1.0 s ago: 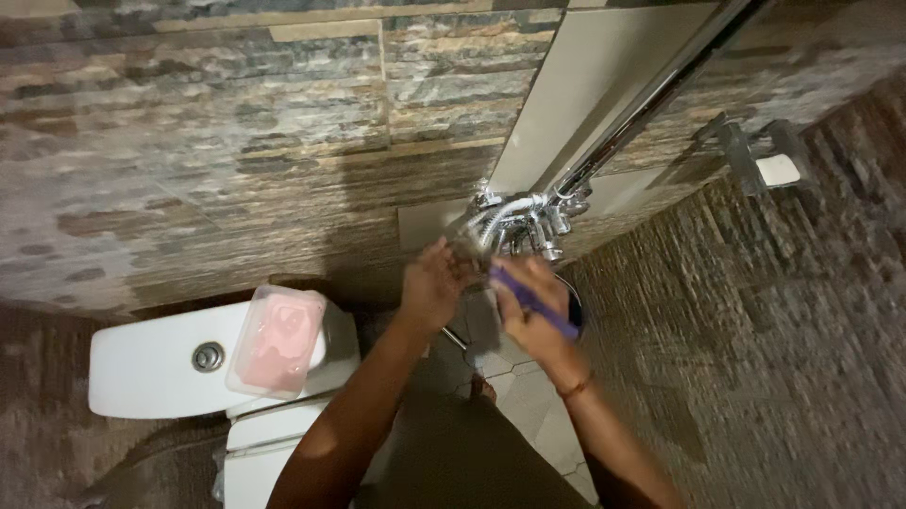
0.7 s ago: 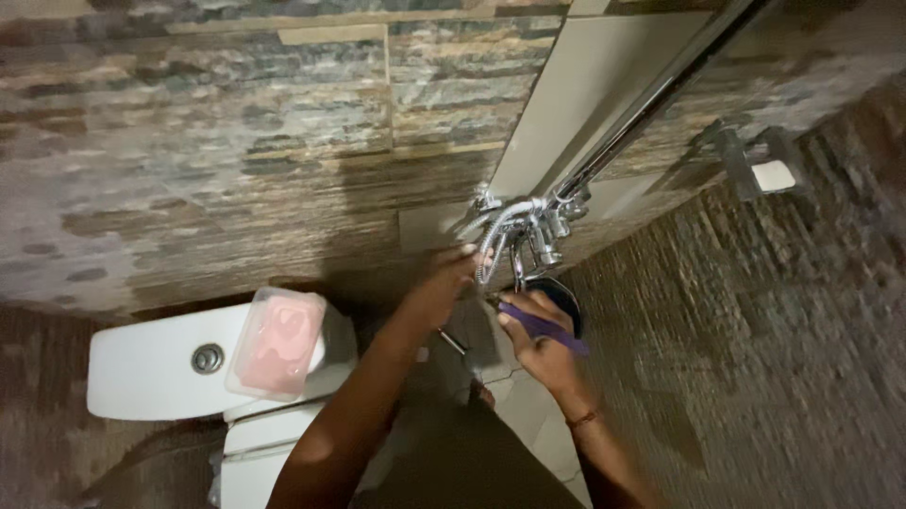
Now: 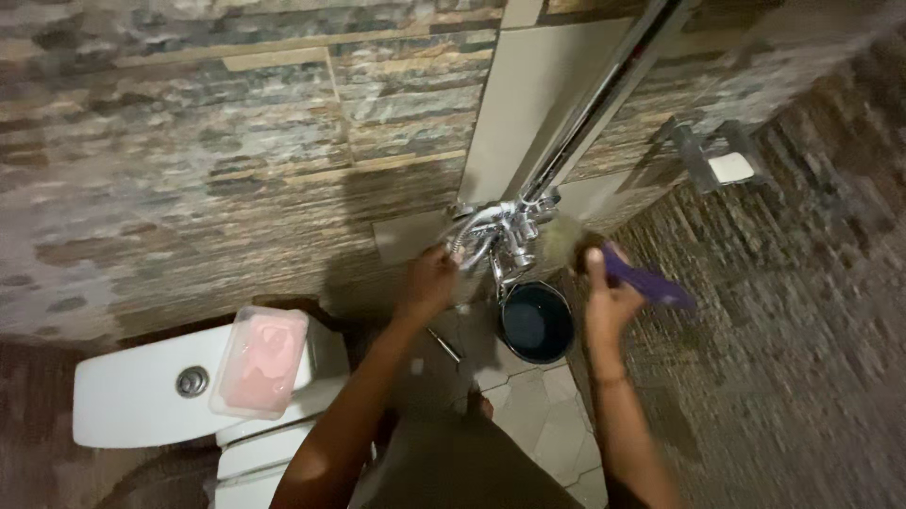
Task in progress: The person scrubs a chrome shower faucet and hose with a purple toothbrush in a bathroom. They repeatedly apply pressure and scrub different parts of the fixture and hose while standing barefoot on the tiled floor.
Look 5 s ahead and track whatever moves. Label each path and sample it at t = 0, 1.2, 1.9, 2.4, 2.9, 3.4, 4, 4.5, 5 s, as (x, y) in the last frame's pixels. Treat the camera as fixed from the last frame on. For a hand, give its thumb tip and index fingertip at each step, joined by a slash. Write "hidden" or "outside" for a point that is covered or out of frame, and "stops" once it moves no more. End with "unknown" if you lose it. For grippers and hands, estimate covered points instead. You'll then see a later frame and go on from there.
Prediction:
purple-handled brush: (623, 270) (564, 271) (557, 295) (600, 266) (581, 248) (573, 254) (386, 296) (248, 350) (279, 308)
left hand: (453, 259)/(454, 260) (453, 283)/(441, 270) (500, 290)/(503, 272) (499, 289)/(502, 271) (502, 272)/(502, 261) (487, 251)/(505, 261) (393, 293)/(420, 285) (257, 372)/(259, 371) (231, 354)/(215, 339)
right hand: (583, 254)/(592, 244) (540, 253)/(551, 244) (538, 285)/(534, 285) (562, 261)/(563, 258) (555, 261)/(552, 248) (551, 257)/(548, 247) (375, 301)/(359, 294) (252, 358)/(233, 350) (261, 326)/(263, 318)

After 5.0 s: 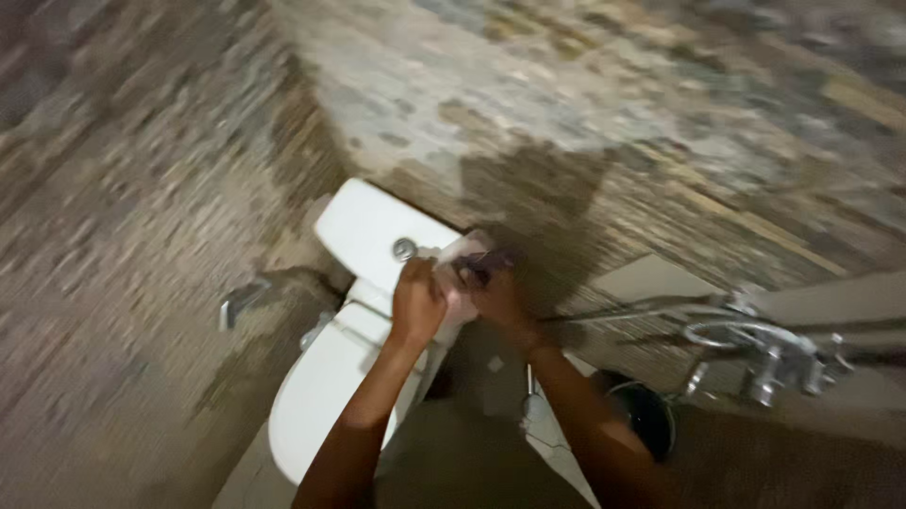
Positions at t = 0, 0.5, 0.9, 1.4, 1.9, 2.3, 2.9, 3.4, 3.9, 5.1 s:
purple-handled brush: (483, 264) (737, 410) (777, 466) (834, 460) (747, 412) (764, 415) (754, 451) (834, 485) (800, 443) (857, 416)
left hand: (434, 277)/(432, 256) (621, 377)/(672, 340) (697, 329)/(705, 360) (716, 371)/(712, 364) (696, 356)/(693, 363) (699, 362)/(693, 381) (718, 373)/(705, 389) (678, 396)/(694, 378) (698, 339)/(693, 351) (675, 345)/(662, 349)
right hand: (462, 268)/(464, 262) (736, 417)/(744, 384) (795, 454)/(798, 434) (791, 434)/(798, 425) (737, 399)/(730, 396) (751, 399)/(745, 393) (739, 435)/(735, 440) (793, 449)/(797, 450) (772, 415)/(788, 402) (831, 399)/(840, 389)

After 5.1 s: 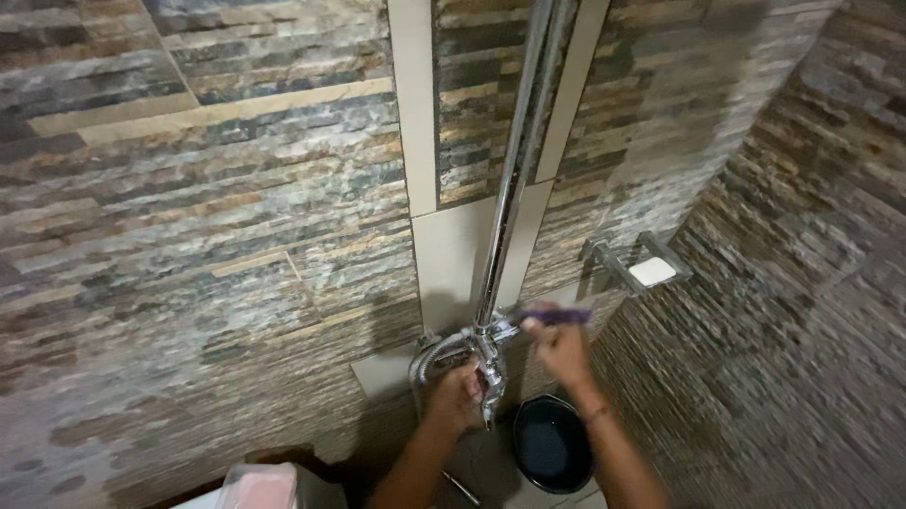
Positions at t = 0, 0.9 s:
purple-handled brush: (545, 317) (540, 381)
right hand: (527, 321)/(526, 310) (517, 375)/(520, 360)

